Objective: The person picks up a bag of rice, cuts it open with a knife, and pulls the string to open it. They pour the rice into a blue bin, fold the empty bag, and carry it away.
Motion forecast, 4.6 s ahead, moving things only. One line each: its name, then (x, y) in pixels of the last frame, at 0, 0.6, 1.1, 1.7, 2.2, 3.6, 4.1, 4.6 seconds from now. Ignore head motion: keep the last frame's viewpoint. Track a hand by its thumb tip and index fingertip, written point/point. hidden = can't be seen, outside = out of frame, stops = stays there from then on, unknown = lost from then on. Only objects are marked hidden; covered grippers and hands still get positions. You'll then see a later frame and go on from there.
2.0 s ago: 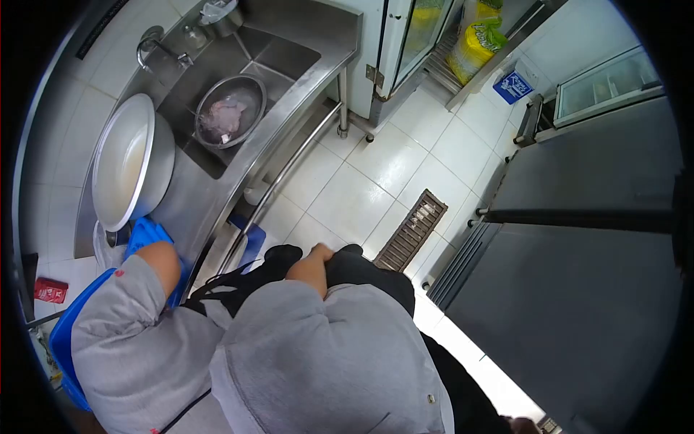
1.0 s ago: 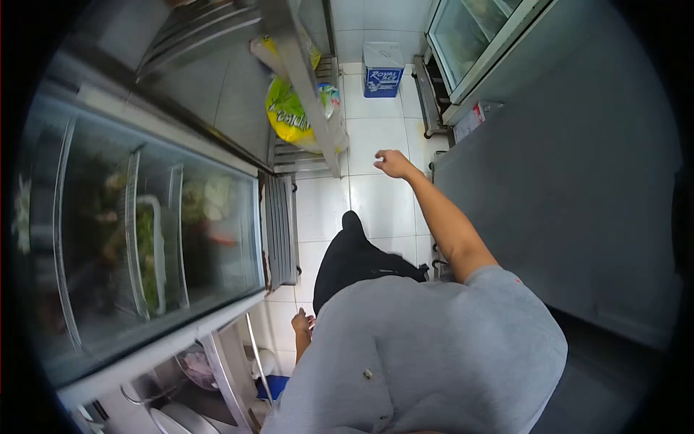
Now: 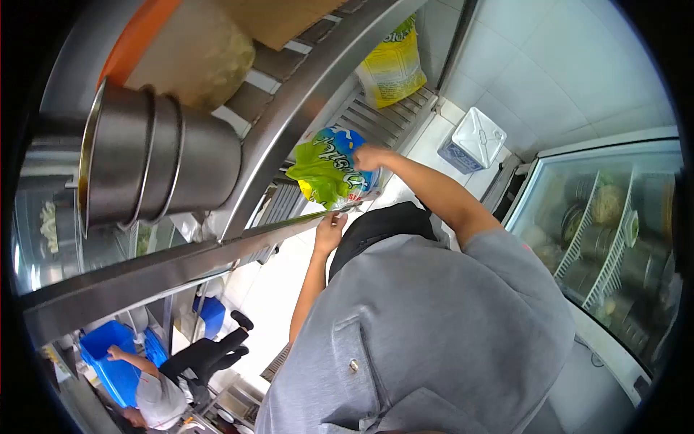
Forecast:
green and yellow rice bag: (331, 167) (341, 168) (335, 166) (364, 201) (344, 301) (274, 336) stops
left hand: (346, 217)/(340, 213) (340, 193)/(337, 196) (320, 200)/(332, 196) (355, 259)/(358, 244) (343, 342)/(343, 330) (277, 378)/(284, 377) (268, 406)/(273, 406) (236, 426)/(238, 426)
right hand: (355, 174)/(357, 166) (317, 149)/(303, 139) (294, 148)/(300, 152) (343, 184)/(340, 184) (308, 292)/(307, 291) (256, 335)/(252, 334) (245, 382)/(244, 380) (233, 414)/(234, 412)

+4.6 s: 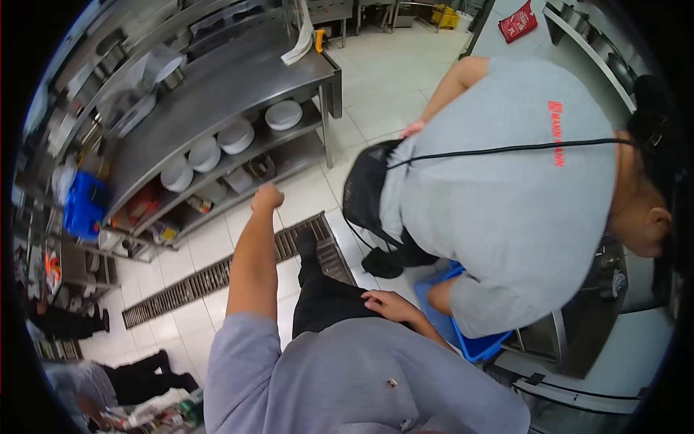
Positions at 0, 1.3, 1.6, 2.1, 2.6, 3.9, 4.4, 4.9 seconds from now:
green and yellow rice bag: (433, 389) (433, 389) (433, 389) (433, 389) (433, 389) (455, 398) (458, 403) (461, 408)
orange-handled knife: (320, 37) hidden (257, 190) (303, 370) (371, 420) (502, 422) (502, 426) (498, 427)
left hand: (280, 194)/(272, 188) (273, 32)/(276, 30) (266, 181)/(274, 179) (280, 349)/(287, 355) (424, 382)/(429, 379) (470, 399)/(465, 396) (470, 402)/(467, 401) (475, 402)/(472, 401)
right hand: (367, 305)/(363, 296) (274, 263)/(284, 268) (243, 301)/(245, 305) (301, 355)/(300, 347) (351, 403)/(349, 399) outside (486, 429)/(481, 431) (482, 425)/(476, 427)

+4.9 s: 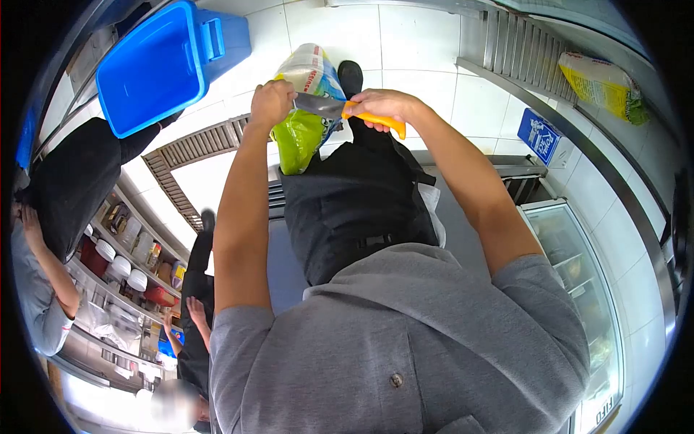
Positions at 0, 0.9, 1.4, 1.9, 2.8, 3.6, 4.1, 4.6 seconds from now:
green and yellow rice bag: (305, 114) (307, 111) (305, 125) (289, 130) (266, 132) stops
orange-handled knife: (343, 110) (405, 100) (639, 264) hidden hidden hidden hidden hidden
left hand: (293, 95)/(288, 98) (262, 89)/(254, 98) (308, 156)/(299, 146) (276, 173)/(274, 173) (280, 130)/(288, 127) (284, 117)/(290, 116) (283, 121)/(287, 119) (272, 125)/(284, 127)
right hand: (346, 112)/(350, 118) (417, 115)/(414, 117) (614, 274)/(617, 263) unknown

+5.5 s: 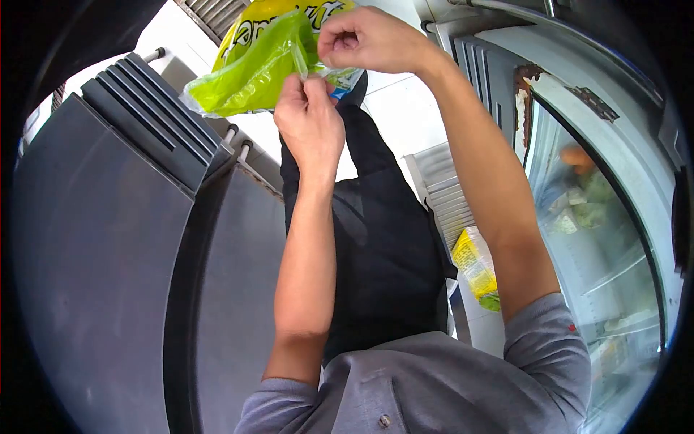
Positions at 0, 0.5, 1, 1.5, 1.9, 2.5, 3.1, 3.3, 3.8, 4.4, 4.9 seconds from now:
green and yellow rice bag: (271, 59) (266, 60) (264, 62) (263, 62) (257, 63) stops

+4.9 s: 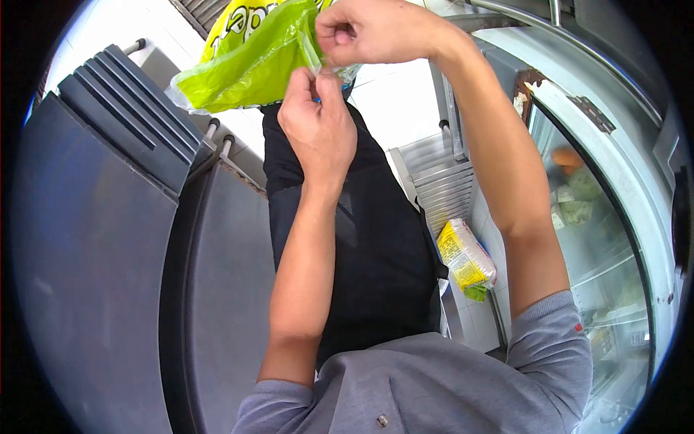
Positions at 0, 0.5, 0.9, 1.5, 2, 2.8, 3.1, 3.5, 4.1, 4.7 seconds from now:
green and yellow rice bag: (261, 52) (263, 51) (262, 51) (262, 53) (261, 54) (258, 55) (262, 53) (270, 44) (280, 28) (283, 35)
white string: hidden hidden hidden hidden hidden hidden (320, 41) (317, 23) (309, 35) outside
left hand: (326, 71)/(331, 85) (325, 72)/(330, 83) (324, 71)/(332, 82) (324, 71)/(331, 83) (324, 70)/(332, 82) (322, 70)/(331, 82) (324, 70)/(334, 81) (306, 51)/(318, 71) (297, 42)/(301, 71) (381, 84)/(386, 101)
right hand: (338, 43)/(349, 44) (337, 32)/(346, 35) (343, 45)/(351, 44) (346, 56)/(358, 48) (350, 45)/(353, 40) (338, 37)/(349, 31) (332, 13)/(341, 13) (326, 12)/(322, 17) (335, 48)/(332, 46) outside

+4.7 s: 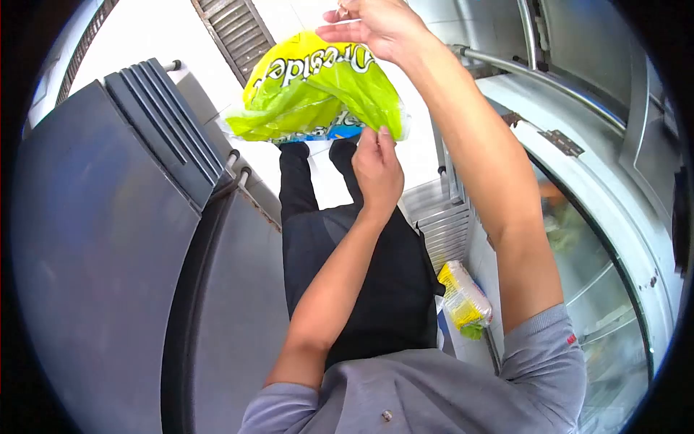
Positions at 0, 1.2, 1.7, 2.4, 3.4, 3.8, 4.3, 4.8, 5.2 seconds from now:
green and yellow rice bag: (317, 90) (286, 95) (278, 97) (295, 96) (277, 100) (276, 97) (276, 97) (292, 97) (309, 98)
white string: (349, 65) (293, 110) (298, 102) (306, 103) (290, 105) (277, 105) (277, 111) (285, 102) (299, 88)
left hand: (383, 131)/(387, 144) (264, 159)/(264, 149) (257, 161)/(254, 147) (335, 148)/(333, 147) (253, 158)/(249, 148) (228, 147)/(235, 139) (199, 147)/(198, 145) (260, 144)/(261, 137) (335, 137)/(343, 139)
right hand: (339, 6)/(336, 13) (291, 61)/(293, 71) (322, 33)/(321, 37) (336, 17)/(332, 15) (344, 19)/(341, 21) (296, 24)/(293, 27) (374, 27)/(369, 31) (334, 39)/(333, 48) (343, 18)/(345, 17)

